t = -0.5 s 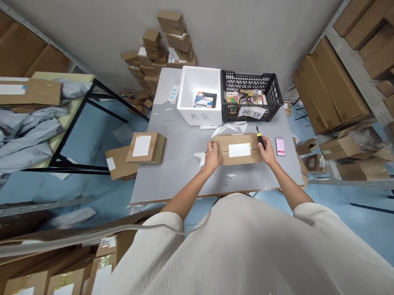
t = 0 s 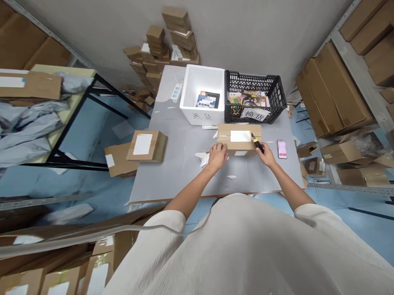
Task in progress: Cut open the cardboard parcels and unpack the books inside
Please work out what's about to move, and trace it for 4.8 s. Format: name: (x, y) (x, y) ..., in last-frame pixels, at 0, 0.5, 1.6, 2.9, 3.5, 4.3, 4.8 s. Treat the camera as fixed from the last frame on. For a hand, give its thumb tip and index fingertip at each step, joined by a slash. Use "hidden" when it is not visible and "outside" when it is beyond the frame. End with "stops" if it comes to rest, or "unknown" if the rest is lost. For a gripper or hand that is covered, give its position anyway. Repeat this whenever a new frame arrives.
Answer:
yellow and black utility knife: (257, 143) (245, 136) (231, 134) (244, 134) (259, 135) (273, 136) (273, 139)
left hand: (226, 154)/(227, 146) (229, 150)/(229, 144) (226, 149)/(230, 141) (226, 148)/(228, 142) (230, 147)/(227, 141) (231, 146)/(231, 139) (245, 151)/(245, 138)
right hand: (256, 148)/(256, 143) (247, 136)/(246, 140) (232, 134)/(234, 138) (244, 134)/(244, 136) (261, 136)/(261, 137) (275, 136)/(276, 140) (275, 142)/(275, 143)

